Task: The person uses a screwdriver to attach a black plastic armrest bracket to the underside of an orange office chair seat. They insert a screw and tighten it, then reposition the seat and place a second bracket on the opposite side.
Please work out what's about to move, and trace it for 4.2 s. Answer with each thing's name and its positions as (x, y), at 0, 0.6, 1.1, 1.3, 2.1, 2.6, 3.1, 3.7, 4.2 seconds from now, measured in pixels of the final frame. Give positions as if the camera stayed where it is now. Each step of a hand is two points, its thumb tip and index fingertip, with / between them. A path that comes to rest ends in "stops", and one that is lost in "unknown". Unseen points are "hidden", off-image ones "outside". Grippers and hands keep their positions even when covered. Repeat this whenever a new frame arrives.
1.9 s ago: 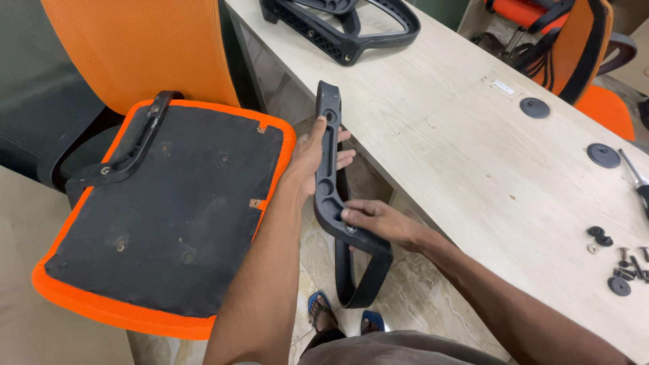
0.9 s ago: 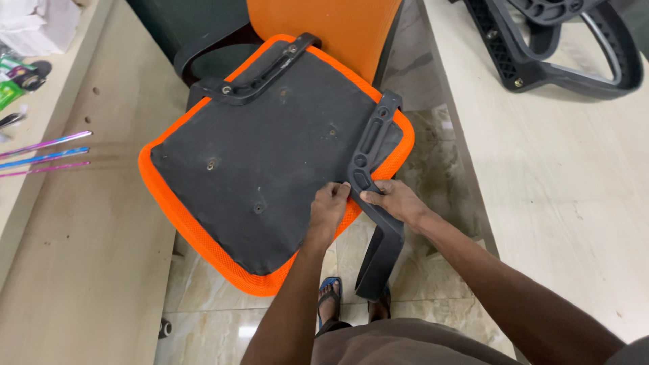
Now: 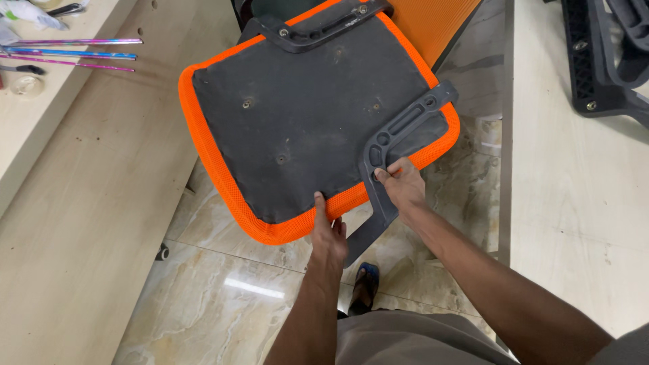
black plastic armrest bracket: (375, 152) (378, 151) (382, 143) (385, 143) (379, 141) (381, 144) (377, 146) (386, 134) (389, 134)
orange chair seat with black underside: (314, 120) (313, 125) (312, 122) (316, 123) (311, 121) (310, 122) (309, 111) (337, 77) (333, 67)
left hand: (319, 198)/(325, 209) (332, 199)/(335, 206) (335, 199)/(339, 211) (341, 200)/(344, 218) (340, 200)/(344, 213) (347, 202)/(344, 214) (395, 159)/(361, 140) (397, 135)/(395, 101) (398, 135)/(398, 104)
right hand: (376, 171)/(386, 175) (381, 169)/(393, 185) (372, 200)/(399, 171) (376, 205)/(402, 170) (370, 195)/(398, 164) (374, 195)/(398, 168) (386, 187)/(400, 170) (454, 95)/(454, 71) (456, 105)/(453, 77)

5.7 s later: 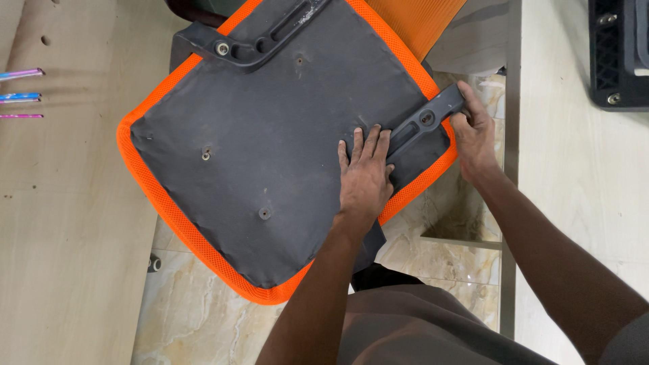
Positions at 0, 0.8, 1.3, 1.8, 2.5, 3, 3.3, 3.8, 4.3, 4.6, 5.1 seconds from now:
black plastic armrest bracket: (377, 164) (381, 162) (377, 171) (382, 177) (383, 176) (381, 172) (379, 174) (380, 173) (379, 174) (382, 175) (383, 178)
orange chair seat with black underside: (286, 142) (289, 153) (289, 151) (298, 157) (293, 155) (293, 151) (290, 154) (288, 152) (288, 154) (289, 154) (293, 151)
left hand: (387, 170)/(384, 132) (394, 166)/(388, 124) (379, 153)/(377, 139) (384, 157)/(364, 130) (383, 157)/(364, 130) (384, 156)/(366, 127) (386, 159)/(384, 142) (387, 158)/(386, 141) (386, 160)/(387, 144) (388, 160)/(388, 142) (393, 160)/(382, 136)
right hand: (454, 117)/(460, 84) (453, 107)/(456, 116) (415, 186)/(418, 175) (388, 246)/(381, 242) (455, 143)/(468, 145) (449, 120)/(459, 118) (448, 118)/(448, 118) (449, 116)/(452, 117) (447, 115)/(455, 121) (449, 118)/(464, 127) (454, 124)/(456, 126)

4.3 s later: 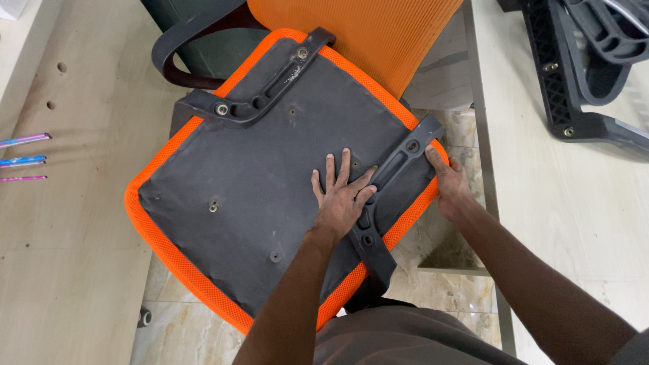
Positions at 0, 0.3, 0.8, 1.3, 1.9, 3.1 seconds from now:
black plastic armrest bracket: (368, 201) (370, 202) (372, 205) (373, 206) (375, 212) (454, 273)
orange chair seat with black underside: (284, 182) (285, 183) (289, 179) (292, 182) (286, 203) (421, 283)
left hand: (374, 189)/(375, 175) (376, 188)/(376, 173) (381, 189)/(371, 168) (380, 186)/(366, 163) (398, 194)/(394, 184) outside
right hand: (428, 149)/(437, 155) (431, 152)/(446, 160) (435, 157)/(437, 159) (436, 161)/(439, 160) (447, 192)/(448, 183) outside

